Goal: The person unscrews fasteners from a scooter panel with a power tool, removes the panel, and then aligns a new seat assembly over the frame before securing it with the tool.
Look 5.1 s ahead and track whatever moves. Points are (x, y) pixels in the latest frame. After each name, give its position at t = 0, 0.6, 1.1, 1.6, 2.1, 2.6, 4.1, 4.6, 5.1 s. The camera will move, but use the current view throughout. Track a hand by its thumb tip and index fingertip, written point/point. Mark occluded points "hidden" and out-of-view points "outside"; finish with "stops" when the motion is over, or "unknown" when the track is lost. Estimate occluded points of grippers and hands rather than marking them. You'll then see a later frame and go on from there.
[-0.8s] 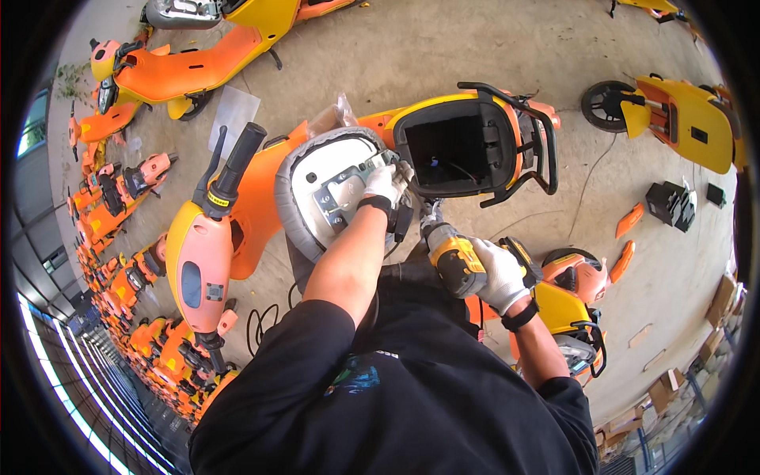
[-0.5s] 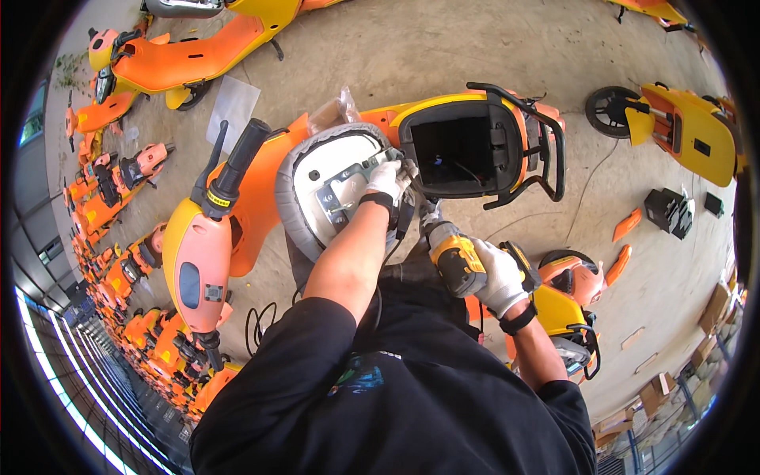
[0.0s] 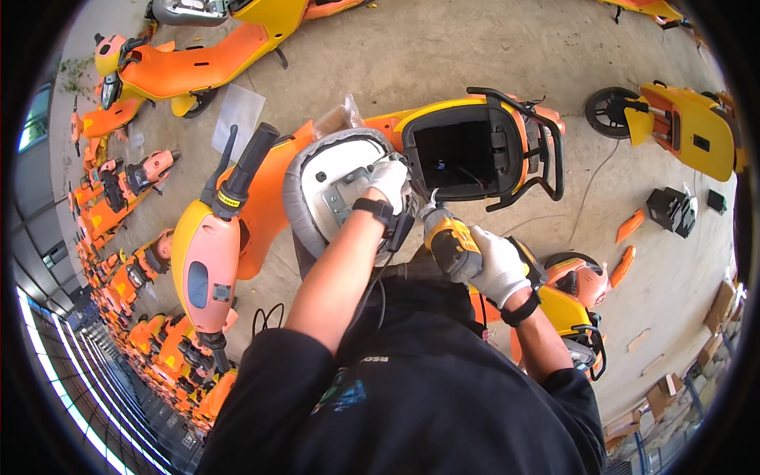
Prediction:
yellow and black cordless impact driver: (452, 243) (447, 238) (445, 243) (433, 244) (419, 237) (410, 237) (413, 222) (415, 234) (466, 250)
gray scooter seat with white underside: (344, 192) (352, 199) (358, 202) (359, 206) (355, 202) stops
left hand: (402, 166)/(408, 166) (323, 199)/(296, 197) (337, 217)/(298, 197) (348, 224)/(305, 196) (345, 218)/(302, 194) (343, 222)/(304, 194) (340, 212)/(304, 194) (342, 210)/(304, 191) (343, 203)/(303, 180)
right hand: (462, 262)/(469, 238) (460, 252)/(464, 233) (461, 256)/(463, 235) (453, 255)/(457, 235) (442, 245)/(450, 227) (444, 246)/(445, 229) (445, 230)/(448, 213) (443, 240)/(449, 223) (484, 271)/(486, 252)

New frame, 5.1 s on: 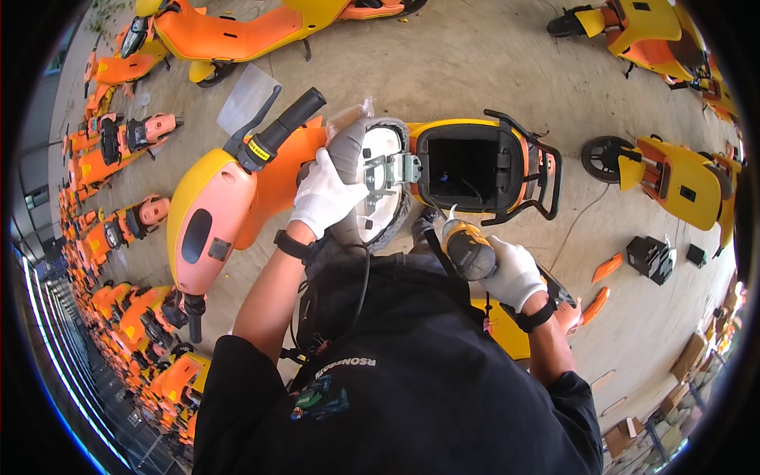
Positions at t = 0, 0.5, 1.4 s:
yellow and black cordless impact driver: (468, 248) (485, 262) (514, 262)
left hand: (359, 186)/(324, 157) (368, 200)/(315, 166) (341, 205)/(332, 198)
right hand: (482, 270)/(486, 253) (493, 279)/(497, 265) (513, 286)/(515, 275)

